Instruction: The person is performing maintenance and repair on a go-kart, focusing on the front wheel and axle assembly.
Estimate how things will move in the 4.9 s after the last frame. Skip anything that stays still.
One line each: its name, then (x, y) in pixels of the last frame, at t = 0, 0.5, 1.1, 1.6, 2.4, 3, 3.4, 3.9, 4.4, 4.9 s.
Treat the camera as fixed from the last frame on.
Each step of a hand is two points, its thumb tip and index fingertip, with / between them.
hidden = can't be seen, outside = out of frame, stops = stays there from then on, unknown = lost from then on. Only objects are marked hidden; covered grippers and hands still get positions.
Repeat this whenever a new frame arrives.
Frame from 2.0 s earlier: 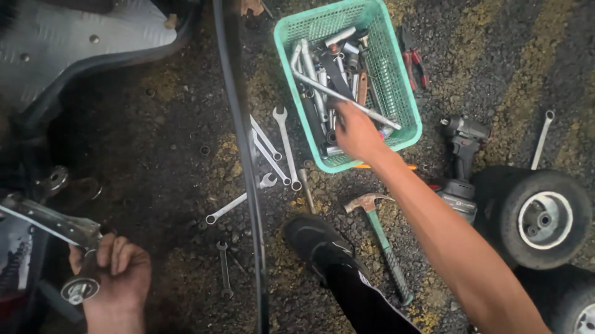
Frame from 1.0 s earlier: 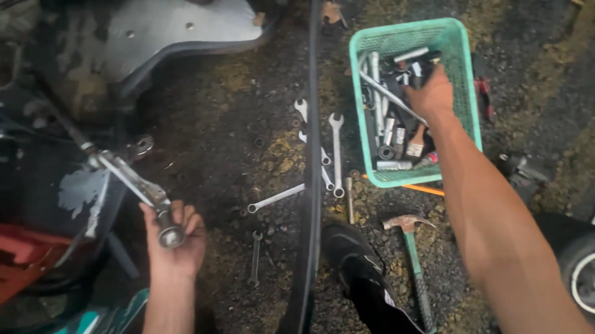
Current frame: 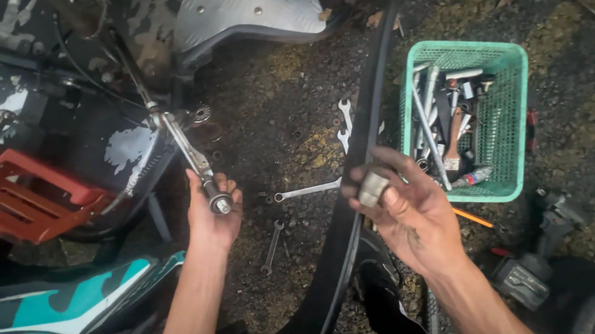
metal steering knuckle with stub axle: (201, 167) (202, 167) (218, 151) (208, 153) (207, 153) (208, 151) (207, 151) (210, 155) (207, 156) (207, 169)
dull steel socket: (373, 188) (359, 195) (390, 250) hidden hidden hidden hidden hidden hidden hidden
shiny chrome socket: hidden hidden hidden hidden (490, 162) (473, 178) (469, 183) (458, 200) (442, 209) (411, 228)
left hand: (185, 170)/(214, 179) (189, 172)/(213, 174) (200, 155)/(225, 159) (188, 154)/(213, 157) (187, 154)/(214, 164) (187, 154)/(212, 156) (187, 155)/(212, 157) (192, 157)/(215, 158) (189, 159)/(213, 159) (193, 176)/(216, 178)
right hand: (395, 189)/(374, 153) (379, 189)/(349, 169) (379, 259)/(362, 248) (473, 162)/(477, 149) (485, 171)/(508, 163) (480, 185)/(476, 165) (486, 186)/(476, 173) (484, 202)/(448, 178) (460, 213)/(429, 182) (430, 218)/(398, 208)

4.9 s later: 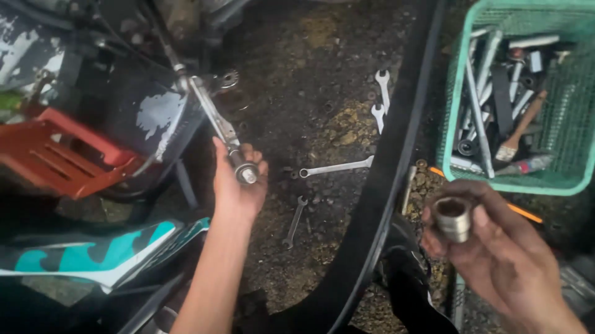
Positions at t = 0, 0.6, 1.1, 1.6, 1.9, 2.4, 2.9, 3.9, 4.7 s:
green plastic tool basket: (522, 96) (522, 96) (522, 96) (522, 96) (522, 96) (509, 118) (556, 119) (531, 67) (531, 67)
metal steering knuckle with stub axle: (226, 133) (225, 128) (231, 138) (226, 141) (222, 143) (226, 146) (237, 136) hidden (228, 128)
shiny chrome socket: (453, 219) (439, 243) (415, 200) (416, 211) (419, 213) (456, 209) (538, 209) (507, 250) (521, 267)
left hand: (211, 139)/(235, 142) (208, 128)/(230, 138) (217, 138)/(235, 143) (207, 144)/(228, 148) (202, 145)/(222, 156) (212, 147)/(223, 155) (221, 139)/(234, 153) (225, 135)/(223, 145) (232, 151)/(236, 160)
right hand: (480, 210)/(439, 194) (438, 230)/(417, 222) (409, 209)/(420, 190) (411, 217)/(411, 201) (413, 219)/(423, 201) (457, 184)/(452, 189) (543, 181)/(532, 192) (496, 246)/(510, 243) (512, 258)/(517, 253)

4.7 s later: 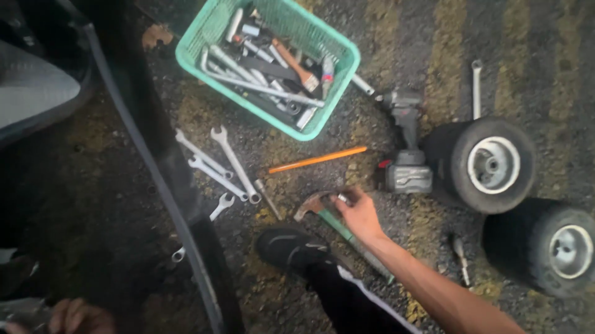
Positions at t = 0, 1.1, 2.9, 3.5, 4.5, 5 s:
metal steering knuckle with stub axle: (23, 311) outside outside outside outside outside
shiny chrome socket: (345, 199) outside outside outside outside outside
left hand: (55, 325)/(66, 331) outside outside outside outside outside
right hand: (335, 198)/(338, 191) outside outside (345, 218)/(348, 209) unknown

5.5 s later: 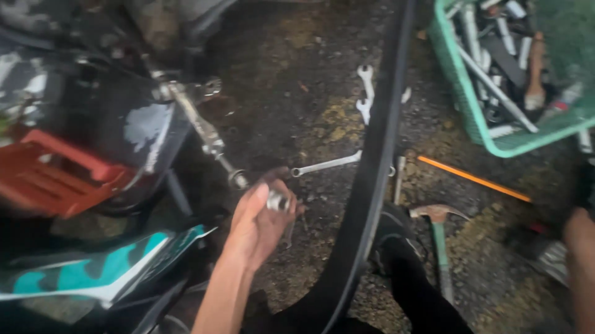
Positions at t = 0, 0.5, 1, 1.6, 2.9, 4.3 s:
green plastic tool basket: (521, 70) (521, 70) (521, 70) (521, 70) (521, 70) (563, 132)
shiny chrome socket: (277, 200) (309, 211) (195, 200) (268, 208) (463, 204) (438, 182)
left hand: (259, 184)/(280, 171) (309, 200)/(317, 215) (168, 199)/(210, 180) (247, 192)/(285, 191) (479, 211)/(468, 214) (466, 185)/(454, 187)

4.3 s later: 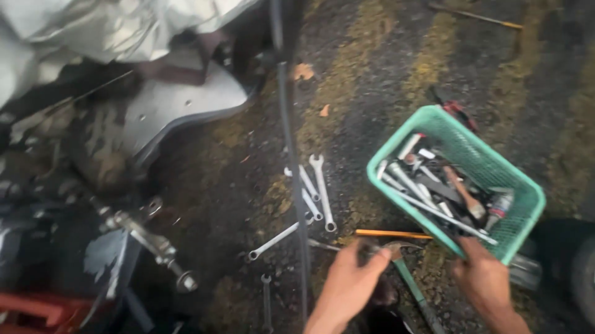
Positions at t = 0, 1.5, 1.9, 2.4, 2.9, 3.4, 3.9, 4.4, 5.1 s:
green plastic tool basket: (456, 184) (420, 127) stops
shiny chrome socket: (370, 254) (345, 255) (333, 262) (344, 290) (350, 289) (352, 291) (354, 290) (351, 291) (347, 283)
long L-shaped socket wrench: (437, 213) (437, 213) (437, 213) (417, 129) (457, 159) (444, 173) (449, 171) (441, 132) (481, 154)
flat black metal bar: (440, 190) (440, 190) (440, 190) (440, 190) (440, 190) (440, 190) (440, 190) (409, 139) (442, 103)
chrome ratchet wrench: (418, 192) (418, 192) (418, 192) (418, 192) (418, 192) (418, 192) (418, 192) (418, 192) (419, 112)
left hand: (385, 251)/(385, 254) (349, 256)/(356, 259) (339, 262)/(337, 263) (354, 295)/(350, 275) (363, 293)/(357, 284) (366, 294)/(359, 286) (366, 293)/(358, 283) (364, 293)/(357, 280) (358, 286)/(349, 274)
right hand: (458, 260)/(456, 239) (393, 163)/(406, 145) (390, 172)/(397, 144) (424, 161)/(434, 150) (483, 187)/(492, 176) (450, 223)/(461, 216) (453, 218)/(459, 222) (426, 164)/(433, 147) (424, 150)/(421, 131)

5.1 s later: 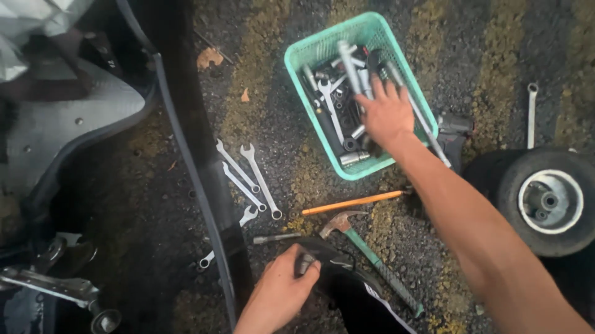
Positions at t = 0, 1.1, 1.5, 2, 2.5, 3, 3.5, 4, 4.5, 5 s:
shiny chrome socket: (305, 263) (289, 244) (290, 247) (292, 248) (295, 253) (291, 248) (291, 235) (331, 211) (377, 201) hidden
flat black metal bar: (374, 67) (374, 85) (374, 85) (374, 85) (374, 85) (374, 85) (374, 85) hidden hidden hidden
left hand: (316, 264)/(306, 254) (301, 238)/(302, 249) (301, 243)/(303, 250) (304, 243)/(305, 248) (310, 254)/(298, 247) (304, 249)/(291, 229) (304, 240)/(289, 233) (250, 240)/(248, 228) (231, 234)/(203, 207) (234, 206)/(209, 188)
right hand: (363, 117)/(358, 98) (406, 175)/(396, 155) (364, 158)/(354, 143) (355, 154)/(358, 135) (357, 145)/(359, 130) (348, 148)/(353, 137) (313, 206)/(305, 193) (331, 190)/(322, 192) (366, 186)/(362, 183) (410, 160)/(400, 147)

